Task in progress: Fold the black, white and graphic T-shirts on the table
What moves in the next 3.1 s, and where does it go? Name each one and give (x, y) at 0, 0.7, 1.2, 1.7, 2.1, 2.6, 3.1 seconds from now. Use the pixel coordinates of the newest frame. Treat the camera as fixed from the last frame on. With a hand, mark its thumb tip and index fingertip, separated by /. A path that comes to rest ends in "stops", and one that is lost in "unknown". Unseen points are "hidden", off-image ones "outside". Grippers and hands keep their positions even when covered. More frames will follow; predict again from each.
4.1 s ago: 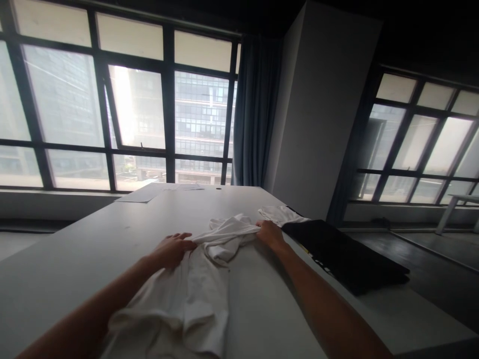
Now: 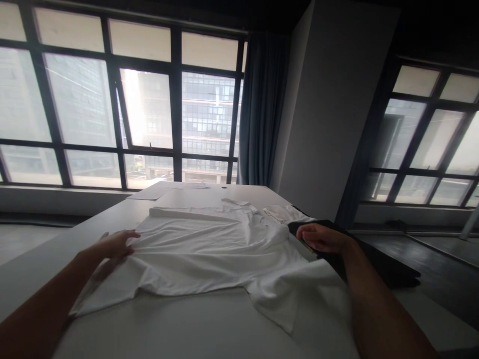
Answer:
white T-shirt: (213, 254) (213, 259) (206, 259) (210, 256) (208, 249) (206, 249) (209, 245)
left hand: (138, 249)/(142, 237) (159, 269)/(157, 246) (168, 235)/(166, 227) (169, 237)/(166, 235) (173, 229)/(170, 224) (173, 230)/(170, 222) (182, 214)/(179, 208)
right hand: (298, 238)/(295, 241) (284, 264)/(279, 246) (251, 229)/(255, 218) unknown

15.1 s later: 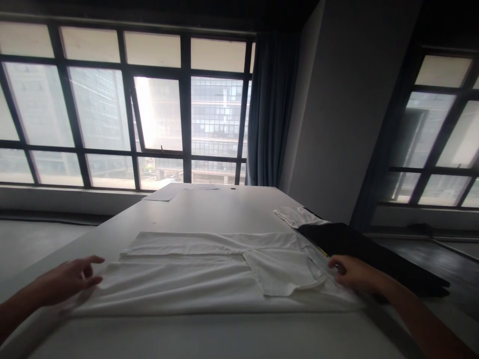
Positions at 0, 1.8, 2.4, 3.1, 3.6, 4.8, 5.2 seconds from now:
white T-shirt: (217, 271) (212, 252) (213, 252) (212, 253) (210, 251) (221, 239) (218, 238)
right hand: (327, 275)/(324, 267) (280, 263)/(261, 245) (265, 242)/(273, 246) (264, 243)/(267, 232) (261, 227)/(267, 222) (269, 238)/(269, 234) (296, 242)/(298, 239)

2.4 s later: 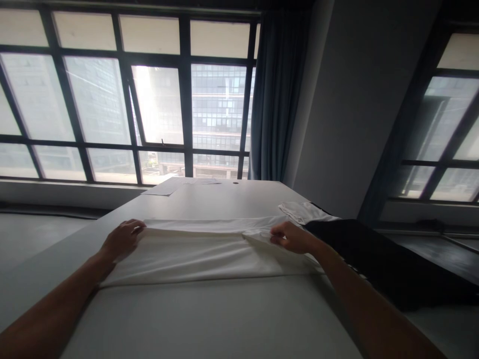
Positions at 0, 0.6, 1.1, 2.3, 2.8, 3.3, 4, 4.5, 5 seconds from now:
white T-shirt: (213, 251) (213, 251) (210, 248) (222, 236) (218, 236) (217, 238) (217, 235) (194, 234) (195, 231)
right hand: (271, 241)/(279, 246) (269, 241)/(272, 229) (265, 224)/(271, 219) (274, 236)/(273, 231) (304, 240)/(305, 237) (319, 249)/(312, 244) (267, 238)/(270, 232) (249, 211)/(249, 208) (235, 210)/(240, 208)

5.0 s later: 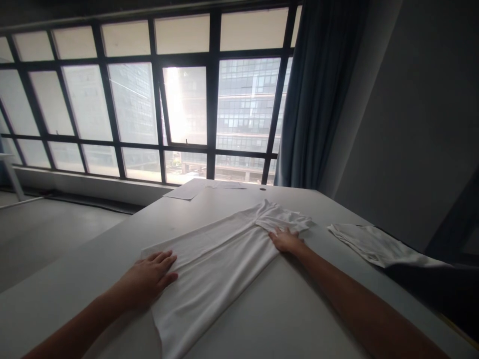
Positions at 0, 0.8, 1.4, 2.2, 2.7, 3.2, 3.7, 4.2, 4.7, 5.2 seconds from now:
white T-shirt: (221, 254) (276, 285) (294, 299) (317, 337) (289, 294) (292, 285) (294, 291) (310, 343) (286, 343) (285, 342)
left hand: (177, 273)/(179, 260) outside (229, 352)/(247, 342) (241, 351)/(241, 346) (247, 297)/(238, 264) (240, 292)/(239, 258) outside/(258, 327) outside (240, 310)/(231, 295) (232, 289)/(230, 288)
right hand: (270, 229)/(275, 226) (295, 260)/(292, 249) (390, 344)/(341, 299) outside (338, 296)/(331, 278) (348, 283)/(330, 268) (334, 299)/(323, 285) outside/(362, 350) (334, 320)/(323, 303) (330, 296)/(323, 295)

